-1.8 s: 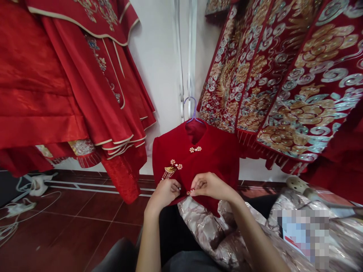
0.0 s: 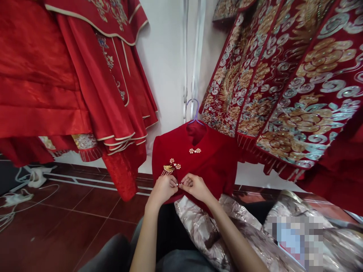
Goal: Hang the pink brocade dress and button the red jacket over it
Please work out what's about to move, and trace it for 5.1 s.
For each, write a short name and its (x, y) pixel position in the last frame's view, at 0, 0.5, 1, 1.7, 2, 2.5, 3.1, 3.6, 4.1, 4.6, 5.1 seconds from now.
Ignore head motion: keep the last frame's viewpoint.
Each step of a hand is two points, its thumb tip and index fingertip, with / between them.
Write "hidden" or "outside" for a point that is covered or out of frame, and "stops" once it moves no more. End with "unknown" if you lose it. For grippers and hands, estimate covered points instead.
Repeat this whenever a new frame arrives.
red jacket with flower clasps: (196, 162) (196, 162) (196, 163) (196, 163) (196, 163) (196, 163) (196, 163) (197, 163) (197, 164) (201, 165) (198, 169)
left hand: (176, 189)/(179, 187) (181, 191)/(178, 188) (180, 188)/(179, 187) (171, 189)/(174, 185) (176, 192)/(179, 189) (182, 191)/(180, 190) (183, 185)/(179, 180) (176, 164)/(178, 166) (183, 160)/(184, 163) (199, 153)/(198, 152) (199, 151)/(197, 151)
right hand: (181, 187)/(183, 184) (182, 184)/(182, 183) (181, 186)/(182, 184) (187, 184)/(185, 181) (191, 185)/(191, 187) (184, 190)/(185, 187) (187, 193)/(188, 190) (192, 195)/(191, 192) (197, 199)/(197, 195) (204, 193)/(199, 189) (203, 144)/(201, 136)

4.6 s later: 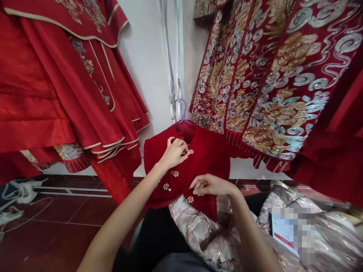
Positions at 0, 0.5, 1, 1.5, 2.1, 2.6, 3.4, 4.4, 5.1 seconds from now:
red jacket with flower clasps: (192, 165) (189, 170) (186, 137) (186, 137) (189, 145) (178, 146) stops
pink brocade dress: (205, 233) (205, 233) (205, 233) (197, 202) (195, 202) (197, 206) stops
left hand: (189, 153)/(188, 153) (188, 152)/(187, 151) (155, 148)/(158, 148) (160, 141)/(155, 142) (152, 137)/(149, 146) (149, 141)/(148, 147) (155, 143)/(160, 146) (153, 146)/(154, 147) (144, 158)/(142, 153)
right hand: (194, 194)/(191, 190) (190, 144)/(189, 136) (204, 153)/(207, 140) (214, 137)/(217, 132) (220, 134)/(221, 148) (217, 137)/(216, 134) (226, 157)/(226, 159) (209, 138)/(207, 137) (214, 132)/(214, 132)

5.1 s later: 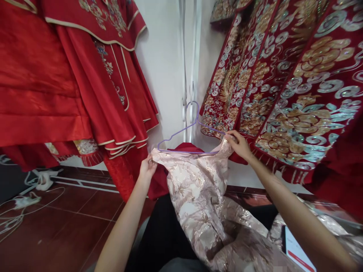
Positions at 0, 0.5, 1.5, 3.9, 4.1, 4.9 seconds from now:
red jacket with flower clasps: (186, 148) (186, 148) (186, 148) (189, 149) (189, 148) (196, 143)
pink brocade dress: (204, 210) (204, 208) (207, 207) (209, 229) stops
left hand: (153, 157)/(151, 152) (159, 141)/(159, 138) (172, 145)/(169, 144) (163, 151)/(162, 150) (165, 143)/(163, 142) (167, 148)/(164, 147)
right hand: (226, 136)/(225, 136) (226, 135)/(226, 136) (228, 146)/(222, 145) unknown

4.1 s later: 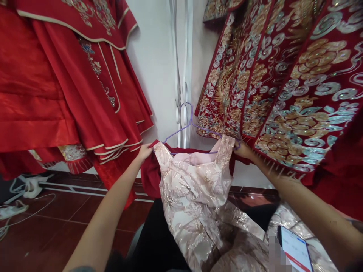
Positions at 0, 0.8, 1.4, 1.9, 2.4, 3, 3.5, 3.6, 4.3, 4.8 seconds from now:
red jacket with flower clasps: (184, 151) (191, 147) (204, 159) (201, 173) (200, 172) (201, 176) (201, 174) (201, 174) (196, 167) (194, 166)
left hand: (159, 146)/(158, 146) (161, 152)/(158, 151) (191, 169)/(191, 170) (190, 169)/(187, 165) (189, 173)/(187, 167) (194, 168)/(192, 165) (193, 165)/(192, 167) (193, 165)/(192, 167) (187, 174)/(192, 172) (188, 176)/(191, 170)

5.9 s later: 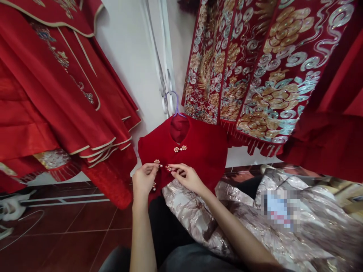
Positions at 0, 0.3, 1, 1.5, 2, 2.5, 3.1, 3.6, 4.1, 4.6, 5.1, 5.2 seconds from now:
left hand: (158, 166)/(159, 167) (163, 172)/(162, 166) (162, 171)/(161, 164) (162, 168)/(160, 163) (162, 168)/(160, 163) (159, 168)/(160, 165) (153, 183)/(155, 178) (159, 194)/(157, 194) (175, 202)/(179, 203) (176, 192)/(169, 189) (171, 194)/(171, 186) (171, 193)/(171, 187)
right hand: (172, 173)/(169, 166) (171, 174)/(170, 168) (168, 169)/(170, 167) (164, 167)/(167, 165) (164, 166)/(166, 164) (165, 164)/(166, 164) (185, 168)/(181, 170) (184, 184)/(185, 182) (187, 195)/(184, 191) (188, 191)/(193, 188) (180, 190)/(180, 186) (180, 190)/(181, 187)

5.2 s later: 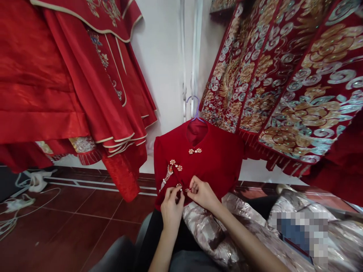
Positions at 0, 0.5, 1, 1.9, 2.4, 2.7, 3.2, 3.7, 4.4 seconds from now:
left hand: (181, 194)/(182, 188) (183, 193)/(182, 189) (182, 192)/(180, 188) (182, 193)/(181, 190) (176, 193)/(178, 190) (181, 195)/(182, 191) (182, 194)/(183, 194) (183, 181)/(182, 178) (177, 166)/(179, 165)
right hand: (190, 193)/(192, 190) (191, 193)/(195, 187) (184, 190)/(188, 187) (184, 189)/(186, 189) (198, 186)/(196, 185) (191, 196)/(189, 191) (186, 194)/(187, 190) (197, 201)/(197, 195) (196, 202)/(195, 195)

